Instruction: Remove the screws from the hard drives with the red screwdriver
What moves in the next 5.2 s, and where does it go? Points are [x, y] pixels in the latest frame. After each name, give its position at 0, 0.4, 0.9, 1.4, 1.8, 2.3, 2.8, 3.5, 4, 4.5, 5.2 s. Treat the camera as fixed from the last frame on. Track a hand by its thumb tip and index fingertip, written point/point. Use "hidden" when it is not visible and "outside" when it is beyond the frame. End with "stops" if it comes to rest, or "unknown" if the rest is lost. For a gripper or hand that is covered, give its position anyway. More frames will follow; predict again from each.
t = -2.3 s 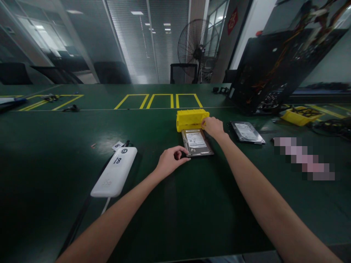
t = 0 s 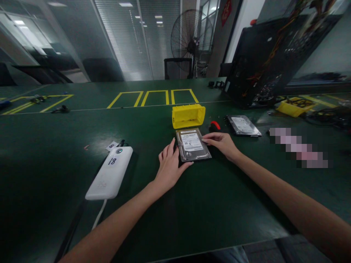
right hand: [205, 140]/[203, 137] [205, 142]/[203, 139] [205, 140]/[203, 138] [207, 143]/[204, 141] [211, 142]/[206, 139] [210, 150]/[207, 149] [213, 148]/[210, 149] [215, 149]/[212, 150] [211, 144]/[209, 145] [207, 143]/[203, 141] [208, 144]/[203, 142]

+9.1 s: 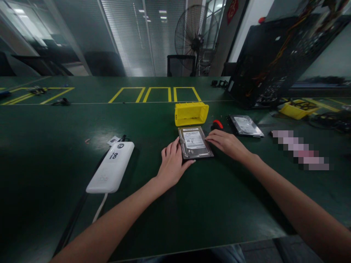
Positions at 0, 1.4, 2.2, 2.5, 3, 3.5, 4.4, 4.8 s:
red and black screwdriver: [218, 126] [218, 126] [218, 126] [223, 132] [234, 103] [227, 96] [222, 102] [222, 102]
right hand: [211, 142]/[204, 141] [210, 143]/[204, 139] [215, 135]/[210, 127] [219, 133]/[224, 130] [231, 109]/[230, 108] [219, 108]/[219, 101] [216, 109]/[218, 104] [211, 112]/[214, 106]

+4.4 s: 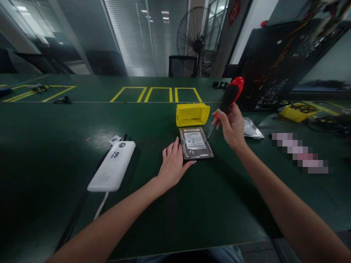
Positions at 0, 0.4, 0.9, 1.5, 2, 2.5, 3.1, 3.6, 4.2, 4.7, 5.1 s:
red and black screwdriver: [227, 104] [226, 105] [230, 106] [224, 106] [226, 106] [229, 107] [223, 106] [236, 108] [229, 106] [229, 105] [226, 104]
right hand: [218, 111]/[219, 105] [213, 114]/[216, 107] [216, 111]/[218, 117] [211, 114]/[213, 115] [211, 115]/[215, 115] [217, 110]/[214, 116] [212, 114]/[213, 114] [216, 110]/[221, 115] [215, 113]/[214, 115] [215, 112]/[215, 116] [218, 112]/[213, 113]

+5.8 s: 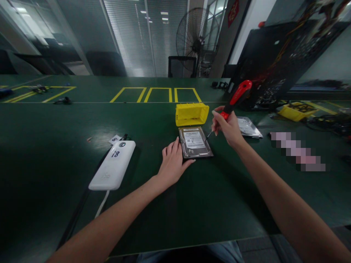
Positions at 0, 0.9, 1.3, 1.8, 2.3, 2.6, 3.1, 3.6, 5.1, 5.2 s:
red and black screwdriver: [231, 106] [226, 104] [229, 105] [223, 104] [226, 105] [227, 104] [221, 103] stops
right hand: [214, 113]/[217, 111] [213, 114]/[215, 115] [213, 113]/[217, 114] [215, 112]/[210, 113] [211, 114]/[214, 114] [212, 114]/[214, 113] [218, 110]/[209, 112] [212, 113]/[214, 105] [230, 74]/[215, 89] [231, 73]/[214, 87]

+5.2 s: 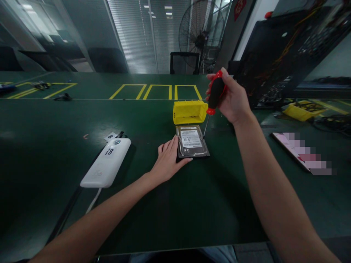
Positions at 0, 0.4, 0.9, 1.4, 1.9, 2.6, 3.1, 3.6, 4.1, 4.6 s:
right hand: [226, 66]/[209, 82] [224, 68]/[214, 73] [218, 73]/[221, 77] [217, 76]/[222, 77] [245, 55]/[220, 76] [223, 71]/[226, 79] [218, 72]/[222, 79] [234, 65]/[220, 77] [227, 67]/[226, 79] [222, 71]/[226, 79]

